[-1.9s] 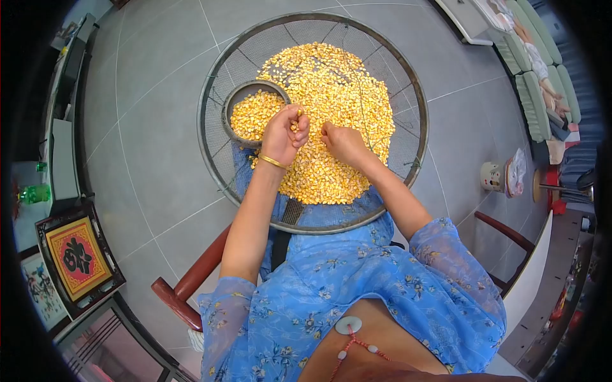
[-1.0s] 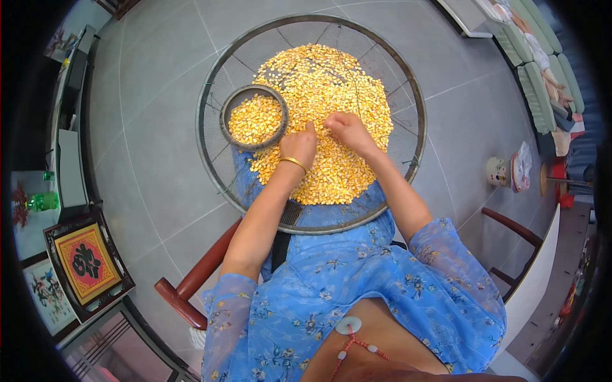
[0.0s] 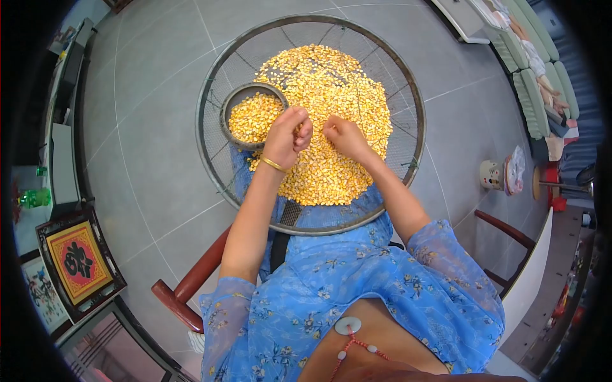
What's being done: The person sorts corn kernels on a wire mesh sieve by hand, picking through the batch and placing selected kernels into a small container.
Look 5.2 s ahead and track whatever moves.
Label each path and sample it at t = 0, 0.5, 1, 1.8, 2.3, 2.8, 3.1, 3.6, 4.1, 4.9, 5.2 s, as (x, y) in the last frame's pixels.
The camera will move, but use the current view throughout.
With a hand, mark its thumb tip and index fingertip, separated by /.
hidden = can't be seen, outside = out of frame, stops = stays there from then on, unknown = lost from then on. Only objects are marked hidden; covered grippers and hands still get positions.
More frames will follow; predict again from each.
left hand: (303, 111)/(306, 119) (285, 106)/(294, 116) (322, 131)/(315, 132) (310, 140)/(308, 136) (320, 126)/(316, 126) (301, 108)/(304, 116) (320, 119)/(322, 126) (320, 148)/(318, 144) (321, 137)/(313, 137) (305, 110)/(306, 124) (301, 109)/(307, 123)
right hand: (324, 127)/(327, 127) (327, 127)/(328, 134) (326, 127)/(325, 124) (342, 115)/(338, 114) (333, 119)/(334, 118) (339, 117)/(339, 120) (333, 129)/(337, 126) (334, 117)/(333, 120) (326, 131)/(326, 127) (343, 109)/(344, 112) (335, 120)/(339, 119)

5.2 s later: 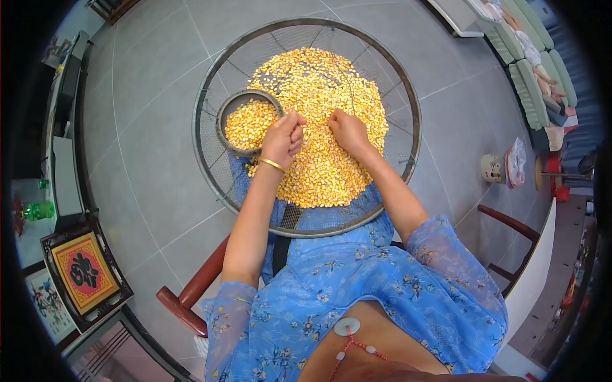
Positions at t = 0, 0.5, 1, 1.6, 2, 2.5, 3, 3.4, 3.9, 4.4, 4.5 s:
left hand: (294, 113)/(300, 127) (319, 157)/(319, 154) (326, 146)/(321, 146) (314, 128)/(312, 131) (311, 126)/(312, 127) (307, 127)/(315, 120) (317, 152)/(316, 149) (314, 127)/(316, 134) (300, 120)/(302, 127) (311, 120)/(318, 136) (299, 115)/(306, 127)
right hand: (330, 122)/(334, 121) (346, 107)/(342, 114) (330, 118)/(333, 116) (335, 128)/(337, 126) (354, 99)/(349, 104) (320, 105)/(324, 102) (337, 114)/(333, 123) (327, 145)/(331, 144) (321, 145)/(325, 152) (331, 116)/(331, 129) (339, 102)/(335, 118)

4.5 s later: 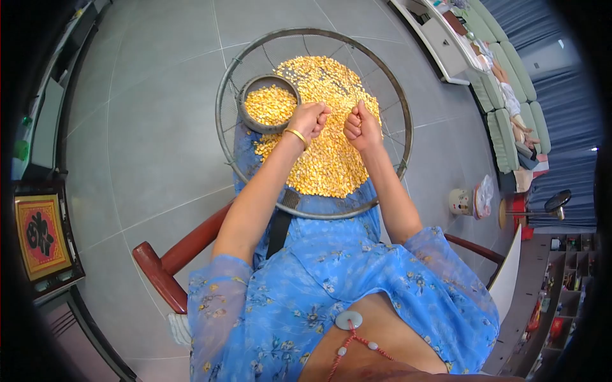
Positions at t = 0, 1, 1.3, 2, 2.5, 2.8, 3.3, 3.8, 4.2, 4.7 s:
left hand: (323, 103)/(328, 114) (283, 82)/(282, 74) (305, 92)/(306, 87) (323, 103)/(325, 101) (317, 98)/(328, 109) (310, 97)/(320, 104) (301, 94)/(314, 100) (307, 97)/(319, 106) (308, 96)/(318, 104) (306, 96)/(314, 101)
right hand: (358, 100)/(353, 112) (303, 130)/(302, 128) (308, 160)/(302, 155) (337, 141)/(336, 140) (338, 118)/(336, 116) (336, 126)/(337, 124) (321, 138)/(320, 135) (329, 104)/(326, 102) (333, 107)/(332, 101) (333, 123)/(332, 122)

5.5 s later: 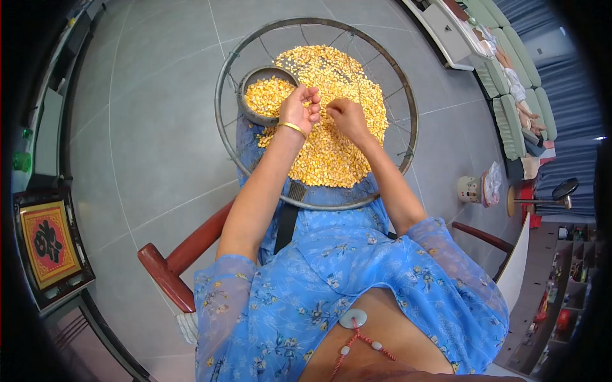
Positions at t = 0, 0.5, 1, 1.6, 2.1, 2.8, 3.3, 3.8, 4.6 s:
right hand: (330, 112)/(329, 110) (332, 119)/(331, 115) (331, 99)/(331, 96) (336, 128)/(334, 125) (335, 112)/(334, 111) (336, 98)/(333, 93) (332, 128)/(332, 126) (337, 140)/(336, 139) (340, 148)/(338, 144)

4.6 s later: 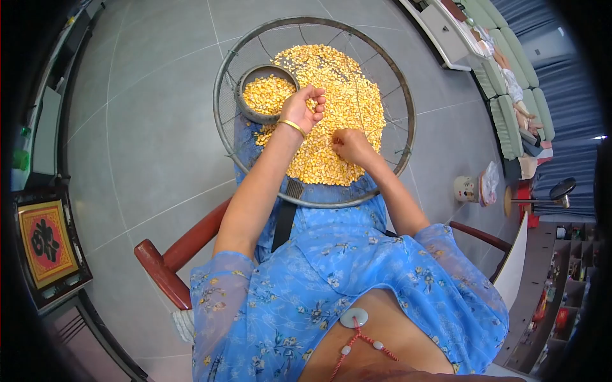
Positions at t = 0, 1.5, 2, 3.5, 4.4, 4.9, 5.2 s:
handful of yellow corn kernels: (312, 104) (313, 105) (311, 107) (312, 103) (320, 119) (310, 115) (308, 115)
right hand: (337, 146)/(335, 142) (336, 100)/(337, 97) (339, 101)/(338, 98) (332, 115)/(329, 110) (345, 106)/(343, 105) (336, 113)/(331, 107) (350, 100)/(348, 99)

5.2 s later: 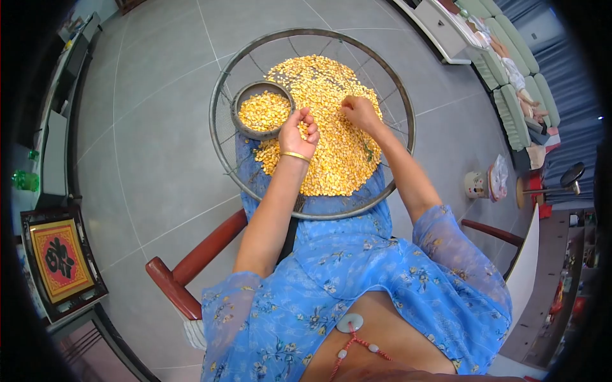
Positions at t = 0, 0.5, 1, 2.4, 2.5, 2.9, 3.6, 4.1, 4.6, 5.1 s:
right hand: (346, 109)/(344, 108) (336, 113)/(334, 111) (328, 111)/(329, 108) (325, 98)/(327, 96) (323, 105)/(326, 102) (328, 100)/(329, 97) (326, 111)/(327, 108) (326, 112)/(328, 112) (316, 96)/(315, 98) (320, 109)/(320, 110)

